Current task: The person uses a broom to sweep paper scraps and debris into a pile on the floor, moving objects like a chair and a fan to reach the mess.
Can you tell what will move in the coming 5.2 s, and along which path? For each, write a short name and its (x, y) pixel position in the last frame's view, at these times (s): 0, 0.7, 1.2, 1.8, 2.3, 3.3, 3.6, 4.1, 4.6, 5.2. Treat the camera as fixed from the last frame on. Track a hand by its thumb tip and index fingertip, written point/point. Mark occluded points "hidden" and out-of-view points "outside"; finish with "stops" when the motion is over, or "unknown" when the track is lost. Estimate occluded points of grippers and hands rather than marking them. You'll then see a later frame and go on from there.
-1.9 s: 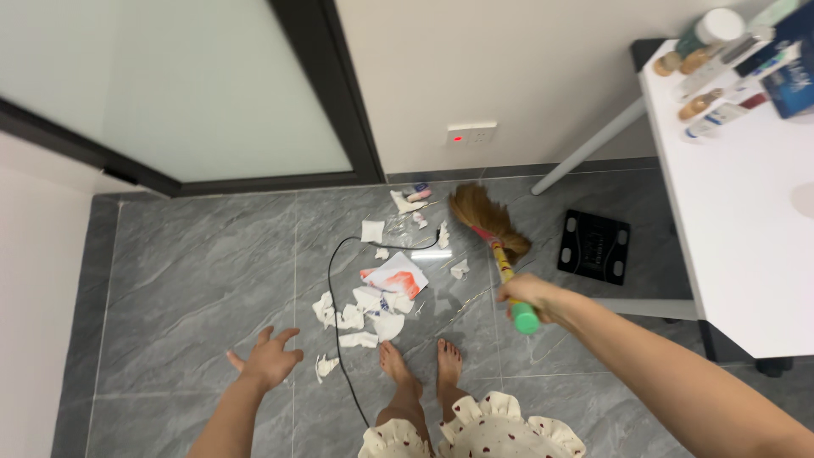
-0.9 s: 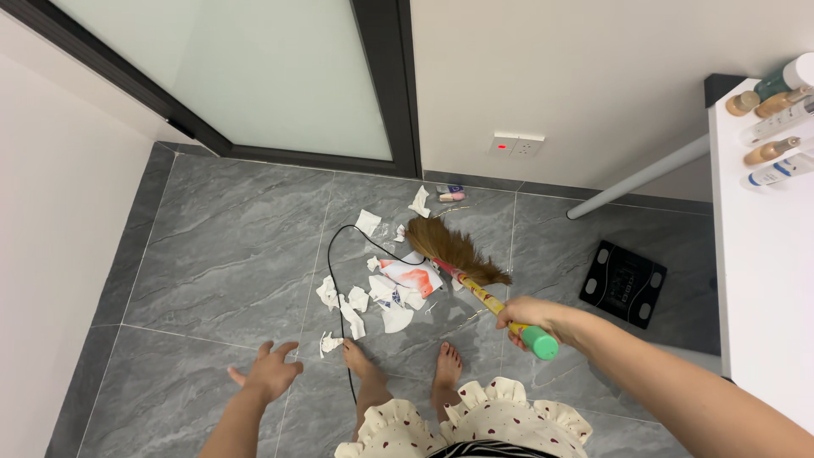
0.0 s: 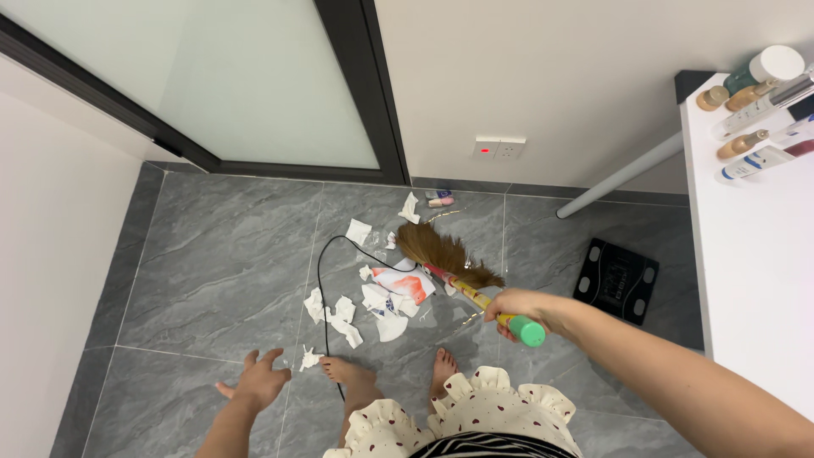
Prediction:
broom with yellow handle and green cap: (466, 289) (473, 284) (460, 286) (457, 291) (464, 284) (476, 271) (471, 277) (317, 405) outside (273, 405)
left hand: (287, 376)/(280, 352) (299, 378)/(293, 354) (304, 374)/(299, 347) (293, 409)/(288, 380) (318, 386)/(315, 359) (346, 332)/(345, 308) (310, 380)/(309, 356) outside/(263, 454) outside outside
right hand: (487, 318)/(492, 321) (502, 305)/(507, 311) (490, 304)/(496, 309) (485, 306)/(491, 310) (491, 301)/(498, 306) (509, 279)/(510, 286) (494, 312)/(497, 312) outside/(372, 450) outside (314, 406)/(318, 407)

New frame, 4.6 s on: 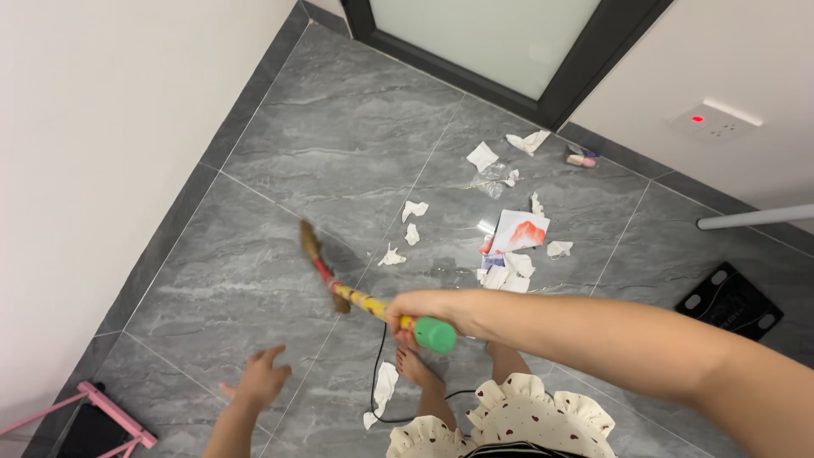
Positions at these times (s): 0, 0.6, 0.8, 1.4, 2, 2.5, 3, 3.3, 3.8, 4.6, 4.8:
broom with yellow handle and green cap: (360, 300) (404, 264) (432, 254) (310, 252) (351, 204) (347, 116) (264, 30) (358, 31) outside (382, 23) (394, 37)
left hand: (289, 371)/(281, 347) (252, 371)/(249, 346) (251, 368)/(249, 345) (240, 343)/(242, 322) (203, 334)/(204, 318) (194, 201)/(201, 188) (187, 114)/(198, 105) (203, 85)/(214, 81) outside outside outside
right hand: (393, 327)/(396, 323) (446, 279)/(445, 283) (469, 284)/(469, 287) (331, 292)/(334, 289) (389, 222)/(387, 225) (371, 128)/(377, 133) (287, 44)/(290, 53) (404, 37)/(399, 48) outside/(373, 8) (376, 56)/(372, 61) (375, 62)/(372, 69)

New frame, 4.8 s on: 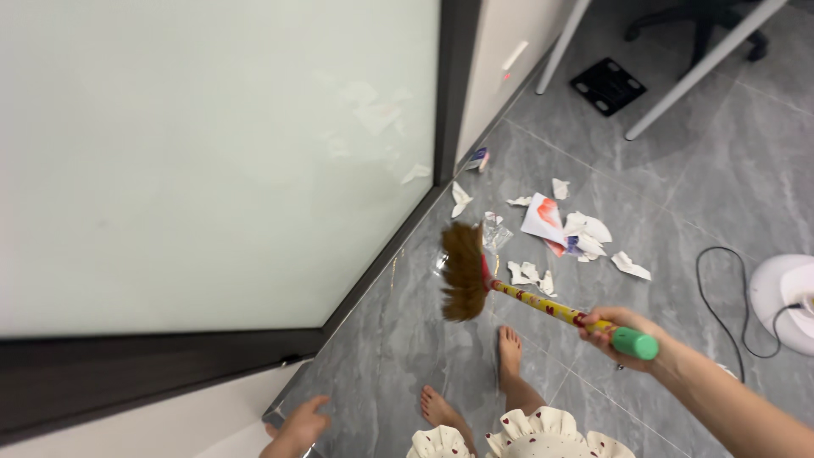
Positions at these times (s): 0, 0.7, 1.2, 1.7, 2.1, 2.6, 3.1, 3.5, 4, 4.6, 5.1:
broom with yellow handle and green cap: (528, 299) (532, 226) (628, 226) (634, 241) (660, 216) (683, 208) (810, 276) outside (789, 137) outside outside
white and orange paper packet: (543, 219) (543, 219) (549, 194) (596, 157) (607, 144) (627, 107) (554, 165) stops
white paper scraps: (586, 235) (586, 235) (586, 235) (586, 235) (594, 211) (611, 170) (628, 167) (628, 167) (666, 128) (743, 32) (660, 124)
left hand: (327, 420)/(324, 400) (382, 303)/(376, 286) (483, 190)/(479, 158) (525, 153)/(530, 117) (521, 143)/(527, 110) (529, 151)/(535, 122) (550, 148)/(552, 120) (566, 164)/(561, 138) (554, 133)/(547, 112) (557, 109)/(545, 92) (590, 122)/(566, 106)
right hand: (588, 317)/(583, 321) (591, 234)/(580, 241) (689, 248)/(672, 255) (740, 274)/(699, 271) (707, 264)/(689, 255) (730, 265)/(716, 248) outside outside outside outside outside

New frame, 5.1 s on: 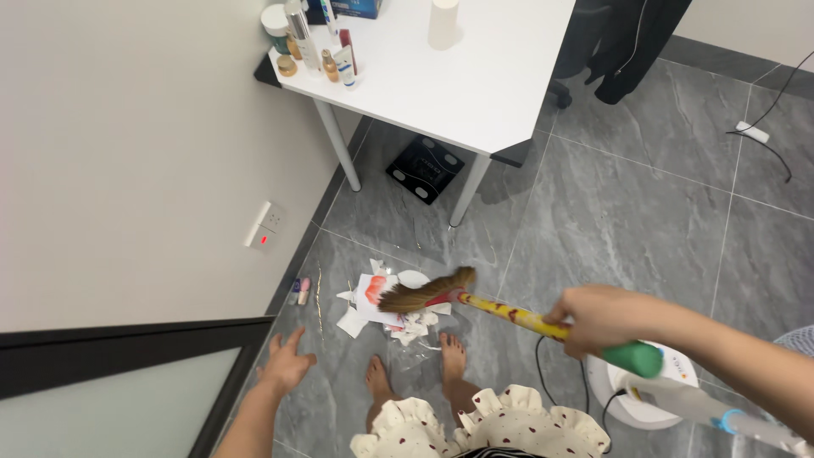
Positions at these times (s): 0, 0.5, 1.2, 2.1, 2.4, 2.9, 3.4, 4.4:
broom with yellow handle and green cap: (504, 312) (522, 273) (463, 215) (488, 152) (480, 161) (479, 161) (475, 162) (473, 155)
white paper scraps: (415, 316) (411, 293) stops
left hand: (313, 361)/(300, 327) (323, 361)/(306, 330) (331, 343)/(315, 311) (428, 169)/(425, 129) (434, 180)/(437, 144) (436, 178)/(440, 148) (429, 178)/(433, 146) (416, 184)/(419, 146)
right hand: (578, 356)/(550, 326) (589, 316)/(563, 292) (491, 216)/(494, 220) (508, 111)/(492, 104) (481, 135)/(486, 133) (479, 138)/(489, 134) (482, 141)/(484, 130) (473, 130)/(479, 127)

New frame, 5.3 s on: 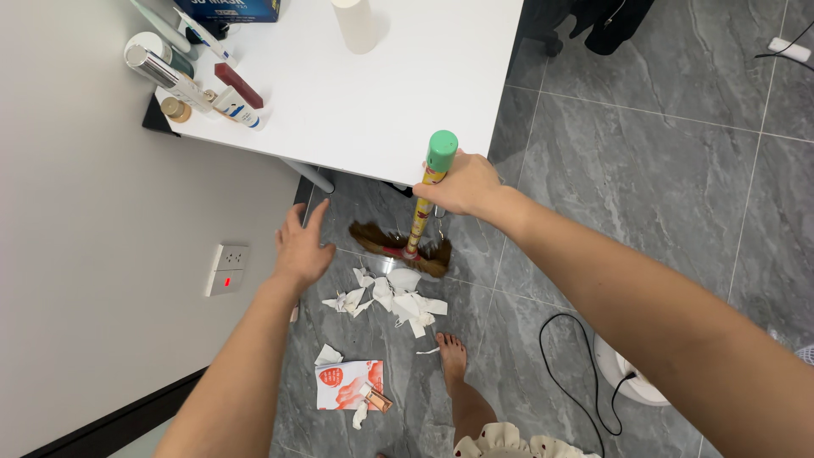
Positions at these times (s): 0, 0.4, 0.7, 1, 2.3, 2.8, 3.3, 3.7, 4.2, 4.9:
broom with yellow handle and green cap: (420, 218) (422, 227) (420, 236) (413, 239) (404, 230) (395, 224) (396, 217) (403, 219) (389, 259) (351, 355)
left hand: (330, 250)/(324, 201) (295, 276)/(282, 229) (270, 299)/(259, 251) (276, 286)/(263, 240) (229, 249)/(239, 201) (222, 203)/(233, 151) (225, 210)/(239, 161) (215, 222)/(226, 173) (192, 292)/(201, 246) (211, 375)/(214, 328)
right hand: (419, 193)/(431, 175) (423, 201)/(436, 184) (423, 205)/(438, 194) (417, 210)/(426, 184) (415, 187)/(442, 191) (389, 197)/(411, 174) (390, 194)/(411, 172) (405, 195)/(421, 184) (394, 241)/(403, 186) (324, 365)/(348, 316)

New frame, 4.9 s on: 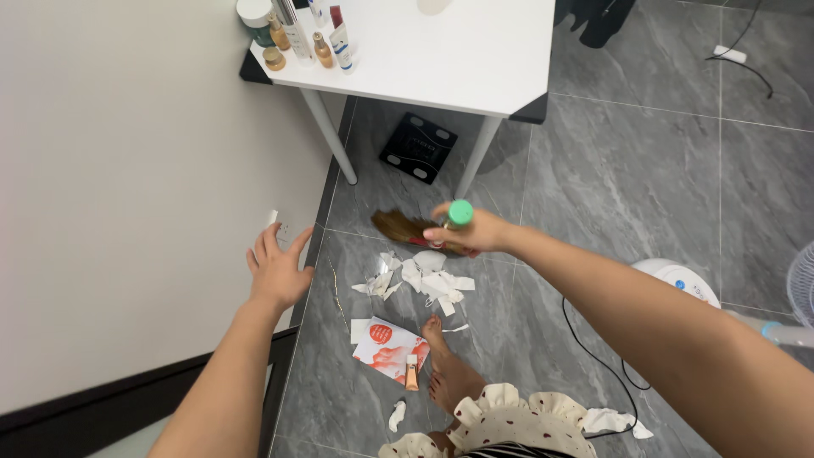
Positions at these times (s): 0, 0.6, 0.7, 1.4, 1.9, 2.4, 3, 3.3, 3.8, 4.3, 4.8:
broom with yellow handle and green cap: (440, 230) (462, 269) (466, 260) (491, 226) (492, 217) (484, 222) (517, 398) outside (564, 412) (541, 369) (506, 310)
left hand: (308, 273)/(309, 230) (314, 332)/(309, 289) (312, 332)/(306, 289) (366, 324)/(347, 289) (368, 344)/(341, 313) (401, 391)/(359, 364) outside outside outside outside outside
right hand: (423, 233)/(430, 205) (474, 259)/(478, 278) (475, 273)/(474, 270) (512, 225)/(512, 228) (506, 216)/(505, 221) (494, 225)/(492, 228) (556, 382)/(555, 375) outside (591, 393)/(589, 385) (574, 333)/(576, 329) (543, 296)/(542, 293)

